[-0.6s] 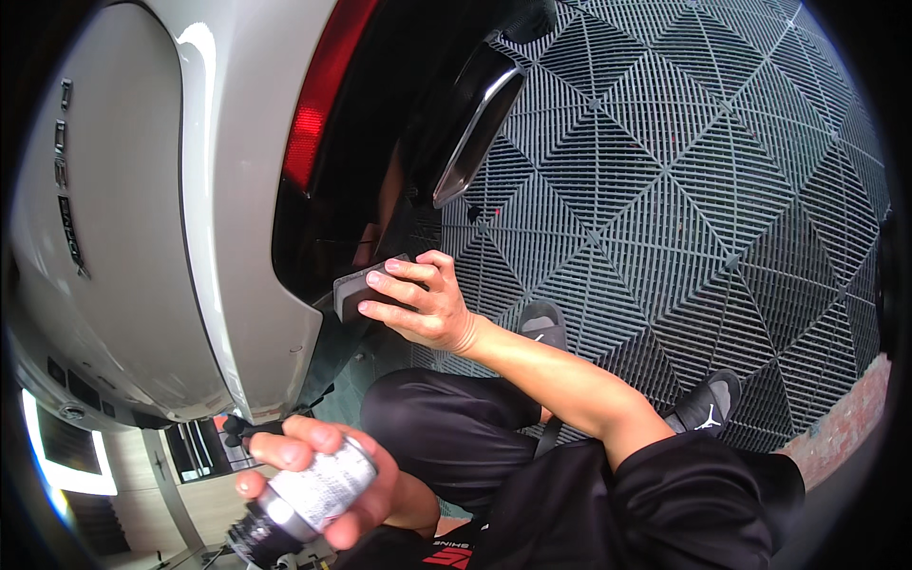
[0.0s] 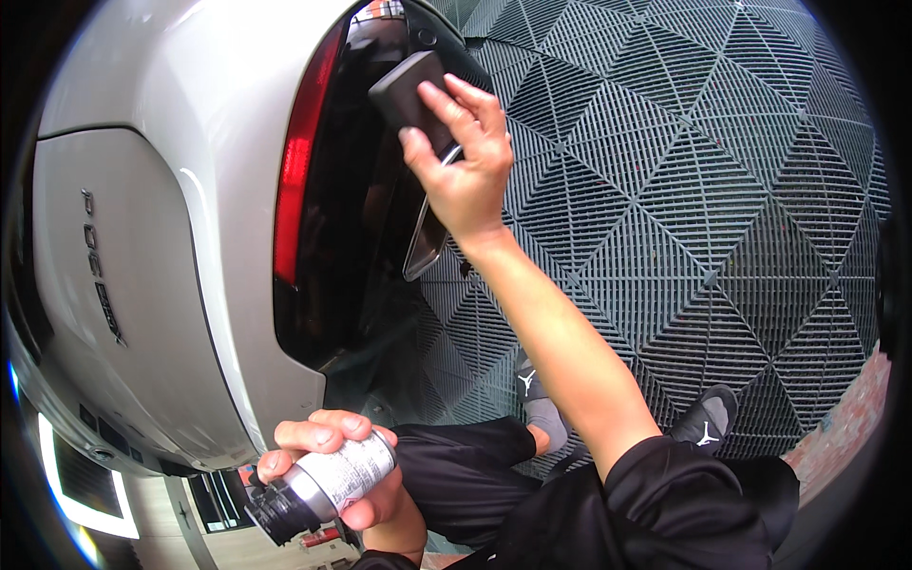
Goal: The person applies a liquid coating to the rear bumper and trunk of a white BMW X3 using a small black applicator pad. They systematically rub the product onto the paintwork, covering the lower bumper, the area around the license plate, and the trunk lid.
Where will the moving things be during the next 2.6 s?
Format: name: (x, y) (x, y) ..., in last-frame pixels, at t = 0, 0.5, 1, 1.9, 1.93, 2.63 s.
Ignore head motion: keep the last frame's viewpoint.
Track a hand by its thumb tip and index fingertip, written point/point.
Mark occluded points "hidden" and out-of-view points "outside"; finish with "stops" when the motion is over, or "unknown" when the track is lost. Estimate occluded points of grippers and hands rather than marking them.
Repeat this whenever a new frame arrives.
black applicator pad: (416, 100) (466, 71) (406, 10) (456, 23) (456, 31) (453, 64)
small coating bottle with white label: (325, 486) (352, 442) (351, 446) (384, 340) (378, 332) outside
left hand: (385, 533)/(271, 451) (415, 486)/(300, 396) (417, 484)/(308, 407) (458, 394)/(366, 298) (458, 392)/(354, 287) (693, 49)/outside
right hand: (408, 142)/(423, 95) (453, 91)/(473, 65) (404, 34)/outside (451, 22)/(449, 13) (454, 27)/(451, 19) (452, 73)/(455, 59)

